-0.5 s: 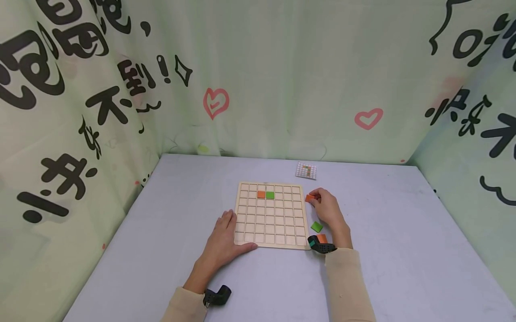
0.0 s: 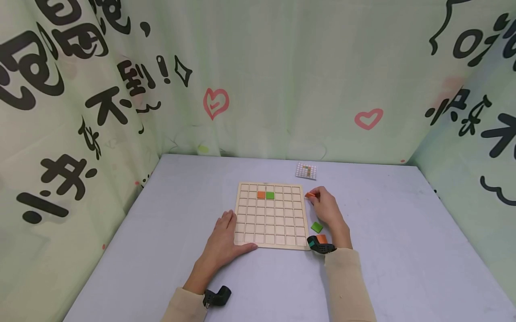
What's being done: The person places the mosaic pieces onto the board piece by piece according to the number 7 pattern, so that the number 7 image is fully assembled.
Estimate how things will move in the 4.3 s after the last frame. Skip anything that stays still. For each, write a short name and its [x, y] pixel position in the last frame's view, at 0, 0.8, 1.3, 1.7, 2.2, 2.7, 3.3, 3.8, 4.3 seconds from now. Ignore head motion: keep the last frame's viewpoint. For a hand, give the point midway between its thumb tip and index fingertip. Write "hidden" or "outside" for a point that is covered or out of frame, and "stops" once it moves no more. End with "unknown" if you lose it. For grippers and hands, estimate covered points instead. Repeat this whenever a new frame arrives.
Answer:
orange square mosaic tile: [309, 195] [303, 191] [297, 192] [292, 192] [286, 194] [282, 195] stops
right hand: [317, 194] [310, 189] [304, 189] [299, 189] [293, 191] [289, 192] stops

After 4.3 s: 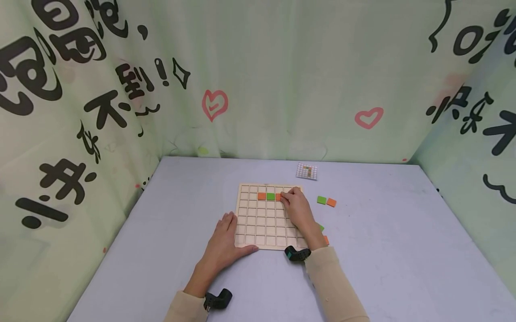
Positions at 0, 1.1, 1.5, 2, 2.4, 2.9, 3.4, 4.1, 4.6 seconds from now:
right hand: [287, 195] [289, 193] [292, 192] [299, 191] [302, 191] [309, 191] [317, 192] [322, 195] [326, 197]

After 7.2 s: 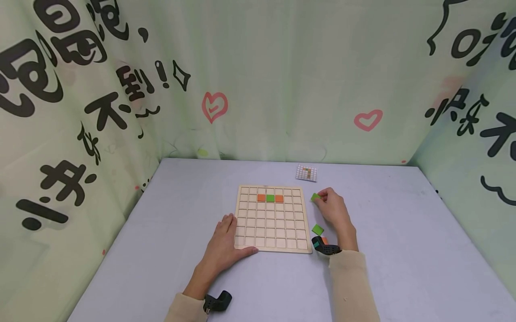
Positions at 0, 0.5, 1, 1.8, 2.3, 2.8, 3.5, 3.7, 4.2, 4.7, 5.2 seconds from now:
green square mosaic tile: [315, 198] [310, 198] [306, 199] [302, 200] [300, 200] [298, 201] [293, 200] [291, 200] [285, 203] [280, 204] [279, 206]
right hand: [323, 196] [317, 196] [314, 196] [310, 196] [308, 197] [306, 197] [301, 196] [299, 196] [292, 199] [288, 201] [287, 202]

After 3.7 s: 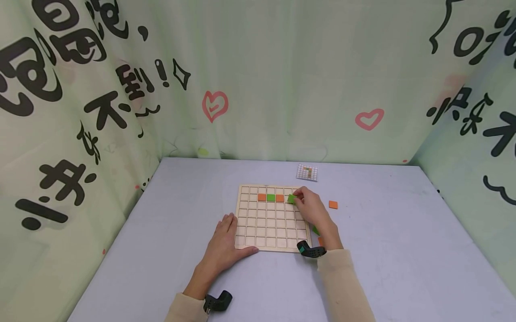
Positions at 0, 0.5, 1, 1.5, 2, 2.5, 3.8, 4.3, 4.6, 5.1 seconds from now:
green square mosaic tile: [292, 199] [285, 202] [281, 204] stops
right hand: [300, 196] [293, 199] [288, 200] stops

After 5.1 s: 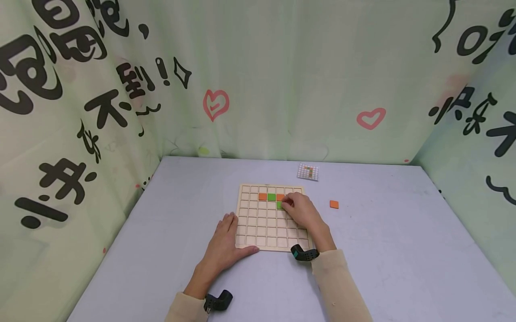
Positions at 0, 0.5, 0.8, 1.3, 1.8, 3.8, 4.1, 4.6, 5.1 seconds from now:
right hand: [288, 203] [290, 202] [291, 201] [294, 198] [302, 194] [333, 197] [336, 200] stops

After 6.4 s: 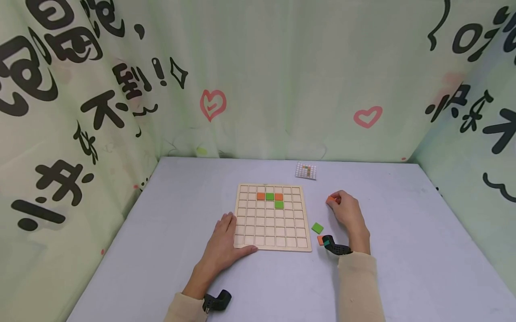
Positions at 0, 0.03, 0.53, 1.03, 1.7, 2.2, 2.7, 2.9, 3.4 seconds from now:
orange square mosaic tile: [331, 199] [331, 199] [330, 198] [326, 197] [315, 195] [305, 197] [298, 199] [296, 200] [289, 205]
right hand: [335, 199] [335, 199] [334, 199] [330, 197] [322, 194] [311, 196] [305, 198] [302, 199] [295, 202]

